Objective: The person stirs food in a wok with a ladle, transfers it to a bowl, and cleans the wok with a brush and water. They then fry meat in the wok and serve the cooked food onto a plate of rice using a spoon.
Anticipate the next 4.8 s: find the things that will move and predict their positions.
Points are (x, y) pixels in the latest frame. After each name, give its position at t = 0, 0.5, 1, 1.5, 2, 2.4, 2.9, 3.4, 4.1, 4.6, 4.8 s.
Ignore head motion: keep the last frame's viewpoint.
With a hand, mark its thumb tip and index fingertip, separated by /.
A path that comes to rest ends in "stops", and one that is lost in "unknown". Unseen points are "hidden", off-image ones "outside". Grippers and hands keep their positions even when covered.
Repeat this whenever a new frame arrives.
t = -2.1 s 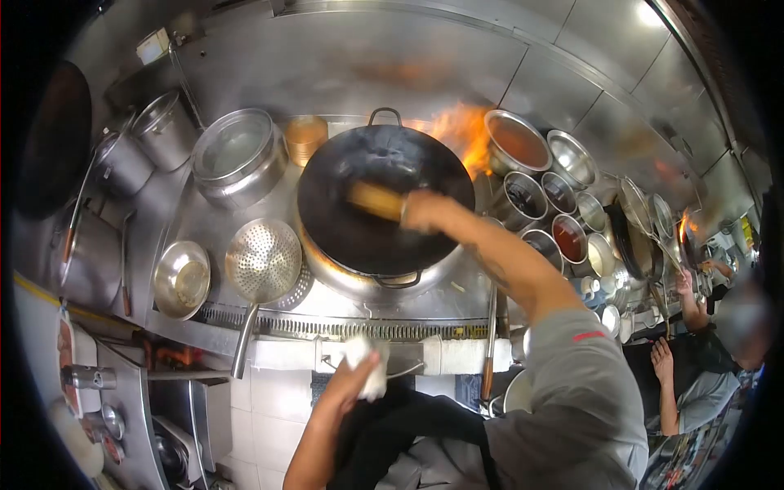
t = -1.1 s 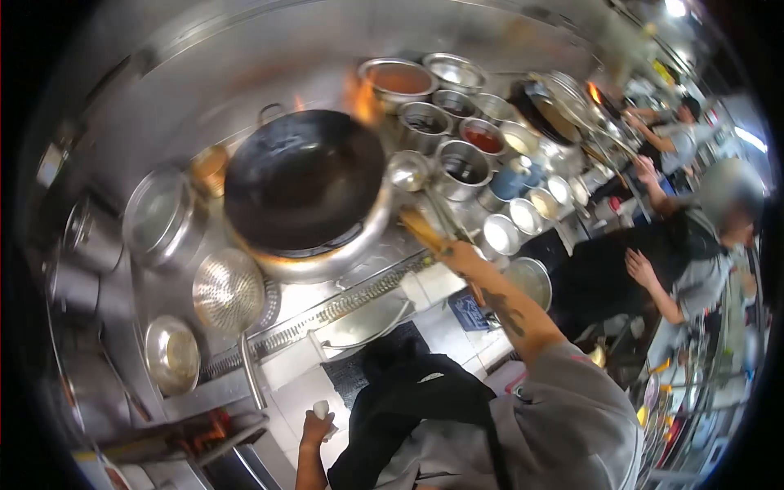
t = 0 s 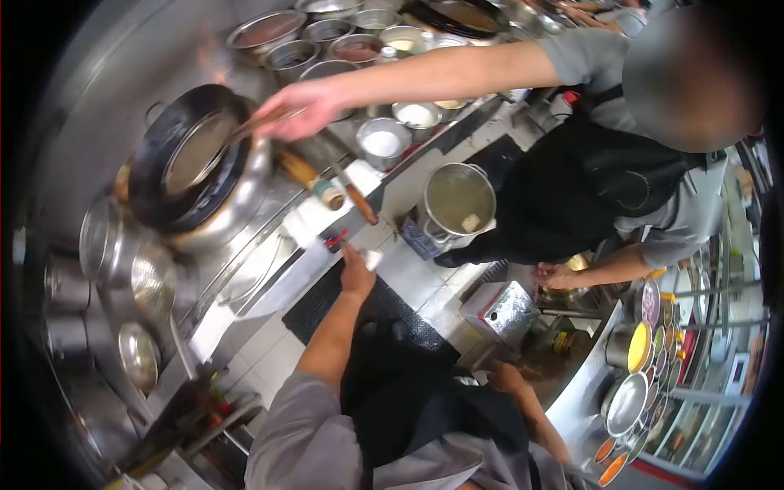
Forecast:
small white cloth: (370, 258) (364, 244) (347, 327) (371, 350) (362, 354) (355, 358) (383, 378) hidden hidden hidden hidden
left hand: (370, 265)/(347, 243) (361, 257)/(353, 234) (357, 336)/(354, 320) (372, 365)/(367, 348) (371, 374)/(364, 357) (359, 373)/(352, 356) (386, 389)/(377, 375) (360, 387)/(349, 373) unknown
right hand: (488, 377)/(489, 367) (445, 446)/(450, 442) (466, 481)/(462, 479) outside/(536, 485) outside (554, 488)/(552, 488) outside outside outside stops

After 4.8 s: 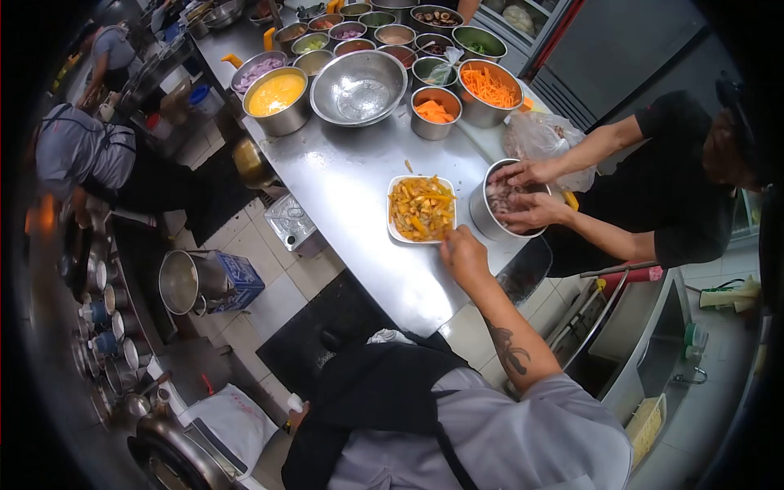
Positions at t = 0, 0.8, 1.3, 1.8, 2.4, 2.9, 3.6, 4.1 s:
small white cloth: hidden hidden hidden hidden (286, 391) (285, 394) (327, 443) (348, 452)
yellow strip of food: hidden hidden hidden (457, 218) (448, 160) hidden hidden hidden
right hand: (445, 242)/(450, 242) (454, 232)/(458, 234) (448, 238)/(451, 236) (461, 216)/(459, 217) (475, 170)/(468, 169) outside (425, 246)/(418, 254) (374, 306)/(375, 304)

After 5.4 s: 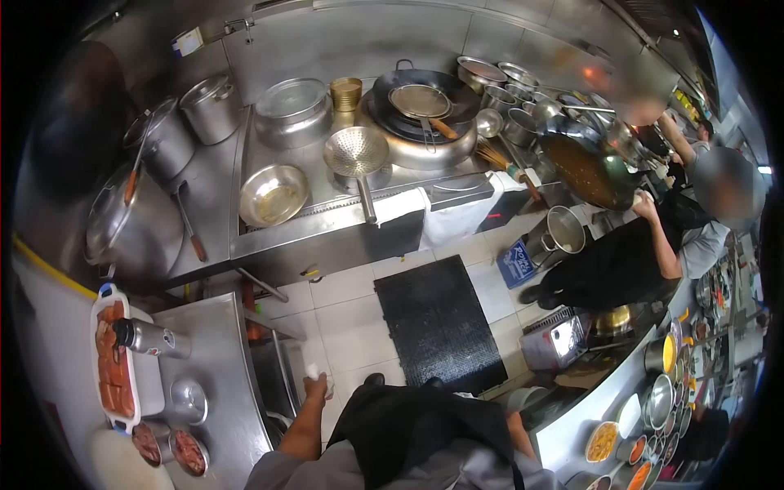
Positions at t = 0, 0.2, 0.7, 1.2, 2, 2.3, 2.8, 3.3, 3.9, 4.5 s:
small white cloth: (315, 375) (309, 377) (299, 370) (298, 372) (294, 376) (293, 377) (293, 375) (293, 372) (292, 370) (311, 364)
left hand: (325, 373)/(314, 375) (319, 377)/(311, 377) (309, 369)/(307, 369) (308, 371)/(306, 371) (304, 375)/(301, 375) (300, 374)/(299, 376) (299, 371)/(299, 373) (301, 369)/(300, 370) (299, 366)/(297, 369) (321, 362)/(319, 365)
right hand: (499, 415)/(498, 420) (489, 426)/(488, 431) (480, 439)/(480, 443) (478, 440)/(480, 444) (478, 434)/(478, 440) (479, 436)/(482, 439) (479, 435)/(481, 440) (476, 434)/(481, 439) (480, 422)/(481, 429) (497, 402)/(498, 407)

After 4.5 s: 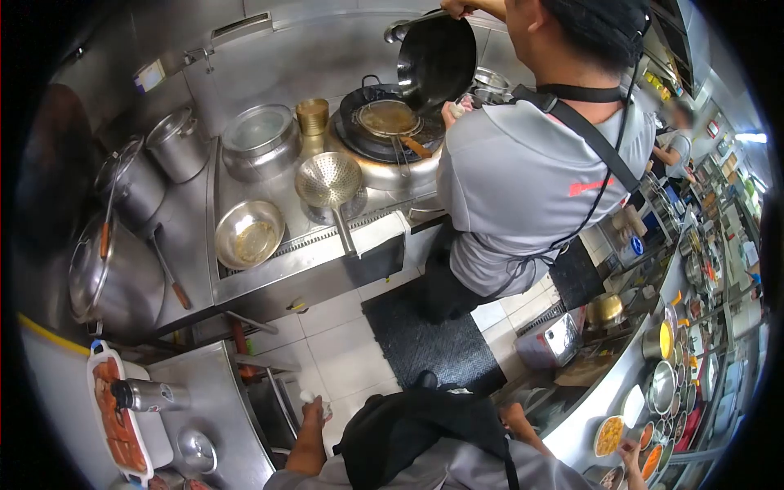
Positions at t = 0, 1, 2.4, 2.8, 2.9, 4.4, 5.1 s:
small white cloth: (310, 399) (371, 336) (382, 279) (455, 266) (478, 268) (525, 270) (532, 286)
left hand: (320, 396)/(318, 398) (383, 336)/(373, 326) (391, 285)/(386, 279) (464, 277)/(457, 276) (485, 276)/(477, 276) (529, 280)/(519, 277) (534, 296)/(525, 295)
right hand: (499, 413)/(501, 418) (499, 383)/(502, 379) (538, 328)/(540, 329) (603, 385)/(599, 385) (611, 391)/(606, 390) (601, 426)/(600, 420) (596, 432)/(595, 427)

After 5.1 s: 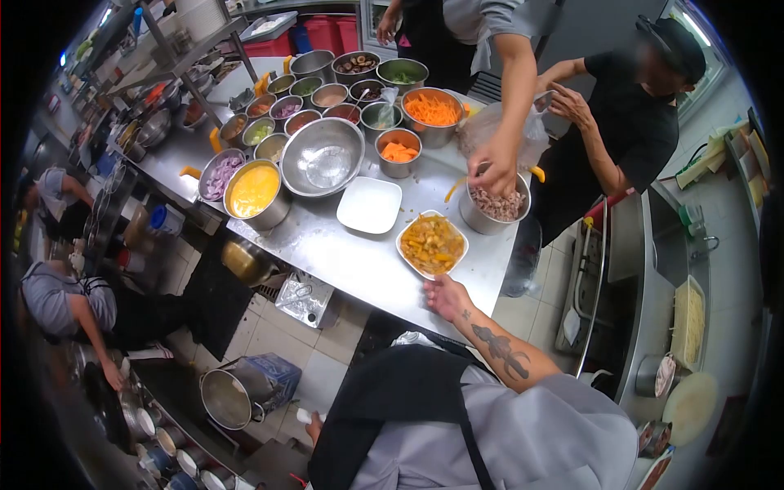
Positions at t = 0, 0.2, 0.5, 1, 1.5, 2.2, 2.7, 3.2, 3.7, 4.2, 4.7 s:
small white cloth: (305, 416) (308, 421) (313, 419) (319, 429) (348, 481) outside outside outside outside outside outside
white square dish of yellow stir-fry: (431, 244) (440, 255) (445, 263) (438, 262) stops
left hand: (313, 411)/(317, 414) (315, 414)/(318, 419) (319, 413)/(321, 417) (321, 423)/(316, 427) (341, 476)/(345, 477) outside outside outside outside outside outside
right hand: (437, 275)/(429, 280) (445, 287)/(438, 292) (452, 295)/(444, 301) (417, 304)/(411, 308) (325, 339)/(318, 335) outside outside outside outside outside outside

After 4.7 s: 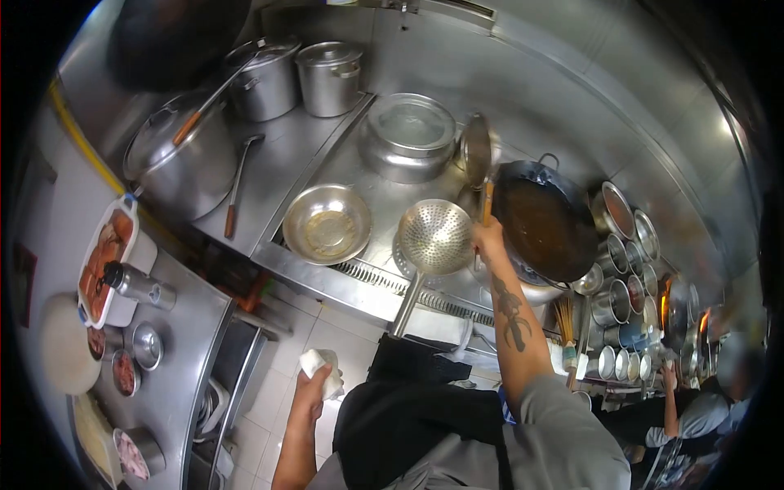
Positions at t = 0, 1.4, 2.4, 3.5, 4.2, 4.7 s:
small white cloth: (321, 371) (394, 358) (437, 321) hidden hidden hidden
stacked mesh strainers with long handles: (478, 151) (384, 218) hidden hidden hidden hidden
left hand: (327, 367)/(328, 360) (399, 368)/(399, 352) (423, 330)/(440, 314) outside outside outside
right hand: (474, 224)/(476, 221) (488, 387)/(483, 389) (503, 470)/(507, 470) outside outside outside

